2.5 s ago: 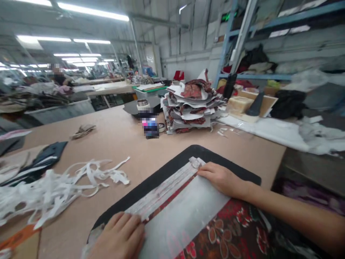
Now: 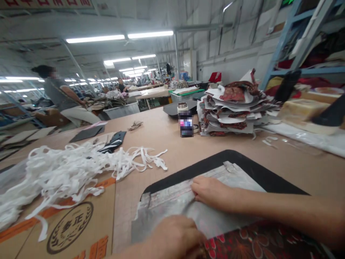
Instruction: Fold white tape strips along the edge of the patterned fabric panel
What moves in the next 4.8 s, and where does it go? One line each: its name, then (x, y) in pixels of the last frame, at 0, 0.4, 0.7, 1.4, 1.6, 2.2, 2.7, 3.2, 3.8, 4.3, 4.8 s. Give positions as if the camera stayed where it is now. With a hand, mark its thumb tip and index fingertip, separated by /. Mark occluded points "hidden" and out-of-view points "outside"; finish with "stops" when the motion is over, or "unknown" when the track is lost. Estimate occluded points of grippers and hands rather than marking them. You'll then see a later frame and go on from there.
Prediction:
red floral fabric panel with white backing: (210, 219) (209, 228) (205, 216) (200, 194) (215, 227) stops
white tape strip: hidden hidden hidden hidden hidden (144, 128) (199, 108) (176, 155) (178, 146) (188, 188) (187, 204)
left hand: (200, 249)/(206, 251) (183, 206)/(185, 199) (174, 216)/(178, 201) (167, 223)/(169, 232) (145, 188)/(147, 187) (133, 165)/(135, 153) (152, 146)/(156, 145) (171, 151)/(171, 150) (147, 140)/(146, 139) (146, 201)/(146, 201) (141, 221)/(143, 224)
right hand: (196, 195)/(196, 196) (197, 200)/(199, 202) (216, 194)/(213, 194) (163, 205)/(152, 216) (141, 175)/(140, 176) (151, 101)/(152, 107) (195, 87)/(197, 87) (185, 159)/(174, 158) (208, 158)/(201, 161) (221, 178)/(222, 177) (217, 189)/(217, 188)

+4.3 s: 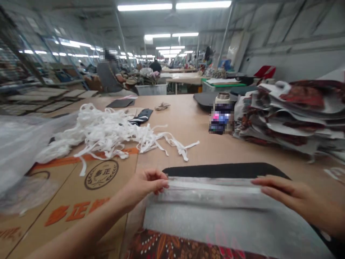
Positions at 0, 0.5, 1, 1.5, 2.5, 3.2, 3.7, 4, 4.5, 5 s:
red floral fabric panel with white backing: (221, 224) (221, 224) (221, 224) (221, 224) (221, 224) (221, 224) (221, 224) (221, 224) (237, 231) (234, 231)
white tape strip: (211, 187) (203, 200) (201, 198) (200, 197) (216, 194) (219, 193) (209, 196) (207, 196) hidden hidden
left hand: (169, 182)/(167, 182) (156, 196)/(157, 200) (155, 198)/(156, 200) (156, 206)/(173, 196) (206, 204)/(223, 201) (208, 201)/(225, 199) (191, 202)/(206, 201) unknown
right hand: (257, 192)/(256, 191) (243, 200)/(242, 199) (238, 197)/(240, 198) (240, 195)/(240, 199) (275, 195)/(275, 200) (276, 196)/(279, 200) (267, 209)/(253, 202) (286, 207)/(279, 207) (293, 213)/(285, 214) (283, 206)/(267, 197)

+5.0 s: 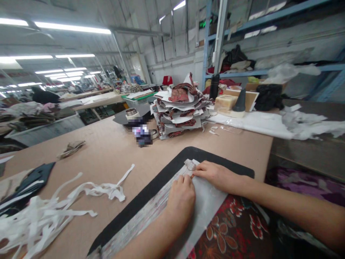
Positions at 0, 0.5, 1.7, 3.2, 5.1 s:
red floral fabric panel with white backing: (199, 216) (189, 234) (185, 238) (173, 249) (190, 231)
left hand: (188, 188)/(190, 184) outside/(132, 258) outside outside outside
right hand: (201, 176)/(193, 176) (203, 176)/(193, 177) outside outside (194, 191)/(186, 192)

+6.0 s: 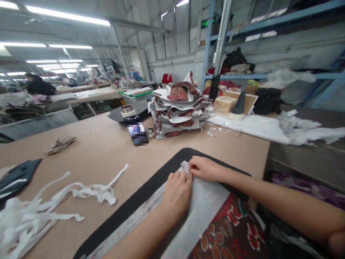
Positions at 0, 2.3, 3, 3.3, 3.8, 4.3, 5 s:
red floral fabric panel with white backing: (199, 216) (179, 222) (171, 209) stops
white tape strip: hidden hidden (94, 182) (121, 170) (135, 171) (161, 161) (149, 156)
left hand: (189, 182)/(191, 177) outside (62, 203)/(63, 200) (82, 188)/(87, 180) (123, 159)/(122, 162) (141, 166)/(136, 148) (134, 176)/(128, 154)
right hand: (193, 170)/(193, 173) (187, 186)/(181, 185) (118, 170)/(123, 172) (146, 162)/(146, 163) (149, 167)/(149, 170) (141, 158)/(142, 159) (138, 162)/(146, 164)

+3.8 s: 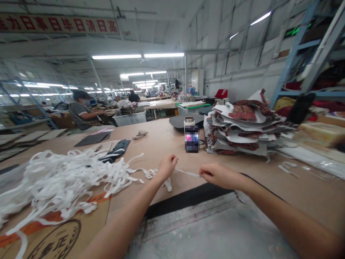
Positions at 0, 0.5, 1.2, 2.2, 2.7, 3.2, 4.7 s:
white tape strip: (188, 173) (221, 175) (212, 165) (185, 235) (182, 235) (183, 234) (205, 224)
left hand: (179, 158)/(177, 161) (197, 171)/(195, 153) (194, 176)/(192, 156) (137, 253)/(139, 253) (132, 258)/(138, 254) (134, 257)/(139, 256) (194, 243)/(201, 241)
right hand: (204, 175)/(202, 178) (204, 164)/(202, 165) (203, 167)/(206, 171) (222, 220)/(223, 220) unknown

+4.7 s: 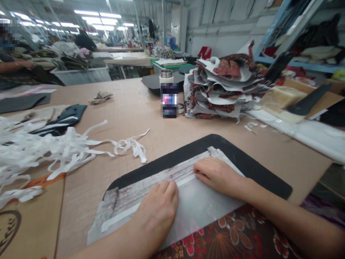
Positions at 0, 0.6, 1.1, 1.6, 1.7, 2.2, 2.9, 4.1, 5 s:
red floral fabric panel with white backing: (194, 212) (194, 212) (194, 212) (194, 212) (194, 212) (202, 200) (192, 209) (189, 205) (188, 204)
white tape strip: (181, 182) (185, 177) (190, 176) (182, 180) (182, 180) hidden hidden hidden hidden
left hand: (169, 200)/(176, 195) (173, 193)/(189, 180) (172, 194)/(186, 183) (167, 189)/(173, 192) (183, 182)/(188, 182) (212, 168)/(213, 167) (134, 211)/(152, 203) (96, 240)/(107, 231) (93, 236)/(89, 220)
right hand: (199, 172)/(199, 175) (223, 161)/(219, 160) (208, 179)/(205, 179) (229, 169)/(229, 170) (230, 169)/(230, 172) (226, 167)/(219, 166) (228, 169)/(215, 165) (121, 222)/(120, 226) (110, 216)/(102, 223)

